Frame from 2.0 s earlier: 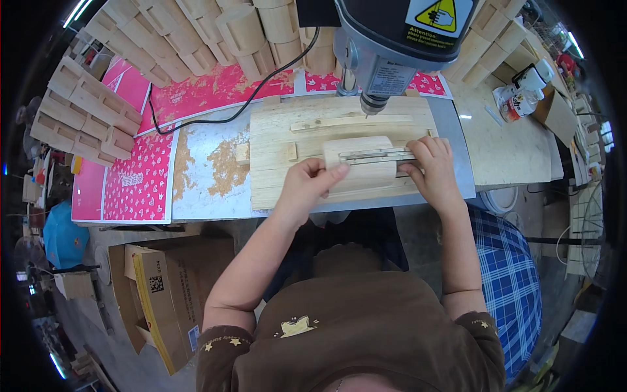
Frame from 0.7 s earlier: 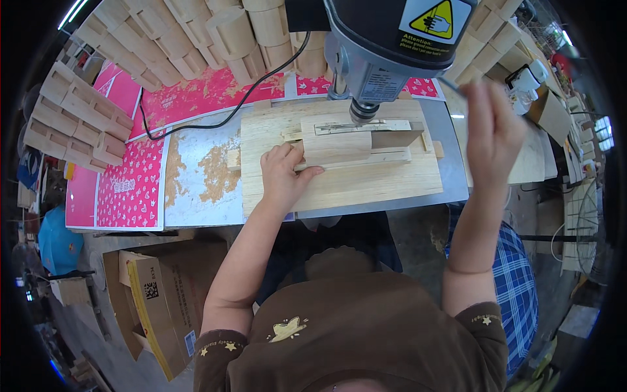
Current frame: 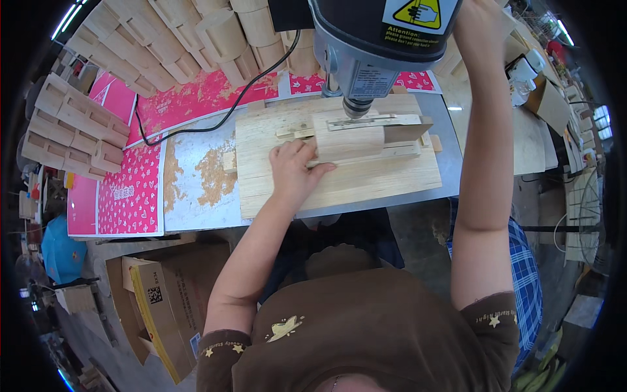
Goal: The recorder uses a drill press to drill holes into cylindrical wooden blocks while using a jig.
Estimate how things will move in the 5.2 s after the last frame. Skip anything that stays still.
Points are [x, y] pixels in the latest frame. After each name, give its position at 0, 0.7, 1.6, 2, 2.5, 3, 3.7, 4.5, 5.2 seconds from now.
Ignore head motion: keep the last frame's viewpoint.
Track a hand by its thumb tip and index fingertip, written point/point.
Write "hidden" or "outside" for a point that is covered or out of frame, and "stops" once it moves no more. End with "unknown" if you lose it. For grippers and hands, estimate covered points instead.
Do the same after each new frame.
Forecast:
slotted cylindrical wooden block: [349, 136] [355, 135] [346, 138] [231, 180] [172, 180] [89, 145] stops
slotted cylindrical wooden block: [221, 36] [221, 36] [221, 36] [221, 36] [221, 36] [221, 36] [221, 36] [258, 156] [316, 170]
wooden jig with metal guide: [388, 133] [394, 133] [385, 137] [361, 152] [366, 162] [375, 170] [371, 173] [357, 164] [373, 161]
drill press feed handle: [432, 89] [419, 97] hidden hidden hidden hidden hidden hidden hidden
left hand: [330, 168]/[318, 147] [339, 167]/[326, 149] [329, 165]/[318, 149] [214, 187]/[210, 172] [162, 181]/[156, 175] [91, 143]/[81, 146] [190, 64]/[170, 50] [254, 182]/[238, 121] [304, 185]/[304, 129]
right hand: outside [419, 128]/[408, 123] [396, 136]/[398, 118] [400, 147]/[405, 130] [402, 155]/[406, 133] [412, 168]/[413, 142] [405, 174]/[411, 147] [399, 159]/[398, 137] [399, 156]/[396, 136]

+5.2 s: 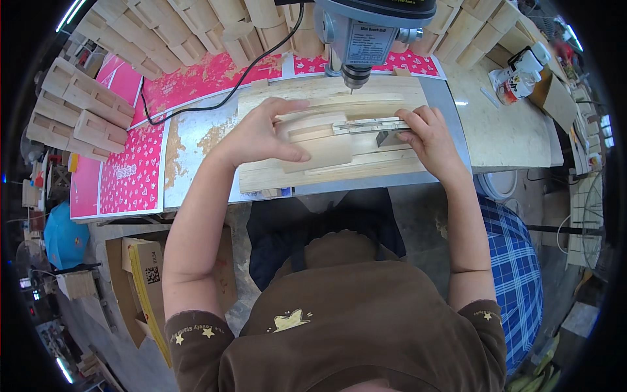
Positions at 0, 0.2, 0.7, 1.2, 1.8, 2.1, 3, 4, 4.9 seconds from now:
slotted cylindrical wooden block: [315, 142] [350, 139] [334, 113] [333, 116] [333, 118] [334, 116] [356, 113] [347, 119] [286, 159]
wooden jig with metal guide: [374, 139] [391, 138] [374, 113] [372, 114] [372, 115] [373, 114] [395, 112] [388, 119] [367, 153]
drill press feed handle: hidden hidden hidden hidden [424, 68] [444, 52] [418, 68] hidden hidden
left hand: [304, 159]/[305, 105] [344, 153]/[314, 106] [321, 155]/[306, 122] [316, 152]/[307, 121] [314, 152]/[306, 126] [316, 151]/[308, 124] [333, 146]/[329, 122] [326, 150]/[318, 134] [260, 149]/[261, 169]
right hand: [401, 135]/[398, 115] [399, 139]/[396, 117] [387, 111]/[384, 90] outside [419, 94]/[413, 90] [466, 54]/[454, 57] [414, 95]/[407, 90] [403, 121]/[410, 104] [403, 144]/[407, 126]

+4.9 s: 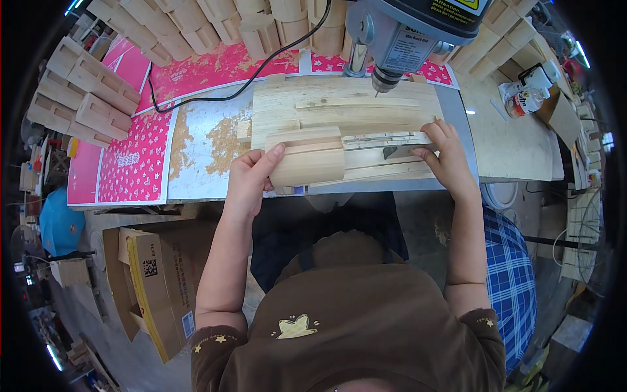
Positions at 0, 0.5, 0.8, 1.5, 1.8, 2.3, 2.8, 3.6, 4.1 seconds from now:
slotted cylindrical wooden block: [306, 157] [349, 151] [369, 121] [354, 116] [352, 117] [349, 118] [351, 119] [374, 116] [376, 116]
wooden jig with metal guide: [382, 156] [391, 156] [408, 125] [392, 119] [390, 119] [389, 119] [391, 118] [413, 119] [414, 119]
drill press feed handle: hidden hidden hidden hidden hidden [458, 76] [477, 60] [444, 80] hidden
left hand: [278, 145]/[276, 165] [332, 160]/[321, 159] [347, 163]/[336, 125] [329, 148]/[326, 118] [328, 149]/[325, 121] [327, 150]/[322, 126] [332, 149]/[326, 124] [349, 146]/[346, 120] [361, 144]/[352, 125]
right hand: [417, 150]/[423, 133] [408, 158]/[414, 137] [420, 129]/[424, 109] [481, 1]/outside outside [460, 105]/[455, 100] [500, 54]/[484, 53] [434, 112]/[433, 103] outside

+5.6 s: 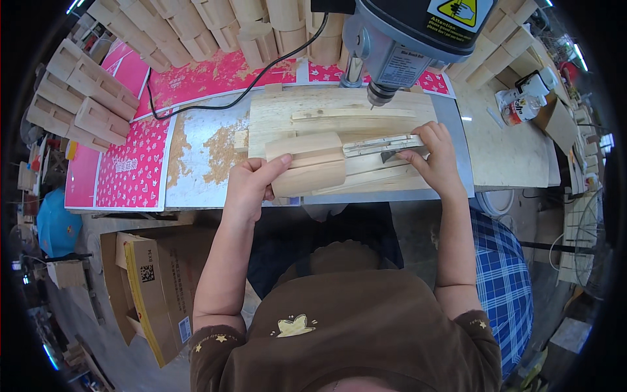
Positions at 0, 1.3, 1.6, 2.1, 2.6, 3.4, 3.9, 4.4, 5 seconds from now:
slotted cylindrical wooden block: [306, 165] [348, 128] [347, 129] [347, 130] [372, 129] [371, 128] [354, 138] [185, 149] [151, 140]
wooden jig with metal guide: [380, 162] [386, 130] [385, 130] [385, 130] [409, 130] [409, 130] [394, 148] [374, 163] [379, 168]
drill press feed handle: hidden hidden [476, 76] [454, 91] [485, 61] hidden hidden hidden hidden
left hand: [285, 155]/[279, 174] [327, 160]/[318, 128] [327, 161]/[317, 131] [327, 160]/[318, 130] [348, 159]/[342, 127] [353, 158]/[344, 133] [332, 160]/[321, 138] [189, 157]/[171, 141] [166, 154]/[142, 149]
right hand: [401, 155]/[415, 138] outside [497, 66]/[483, 63] [462, 109]/[456, 107] [502, 39]/[486, 44] outside [423, 150]/[428, 135] [419, 171]/[422, 157] [425, 174]/[428, 162]

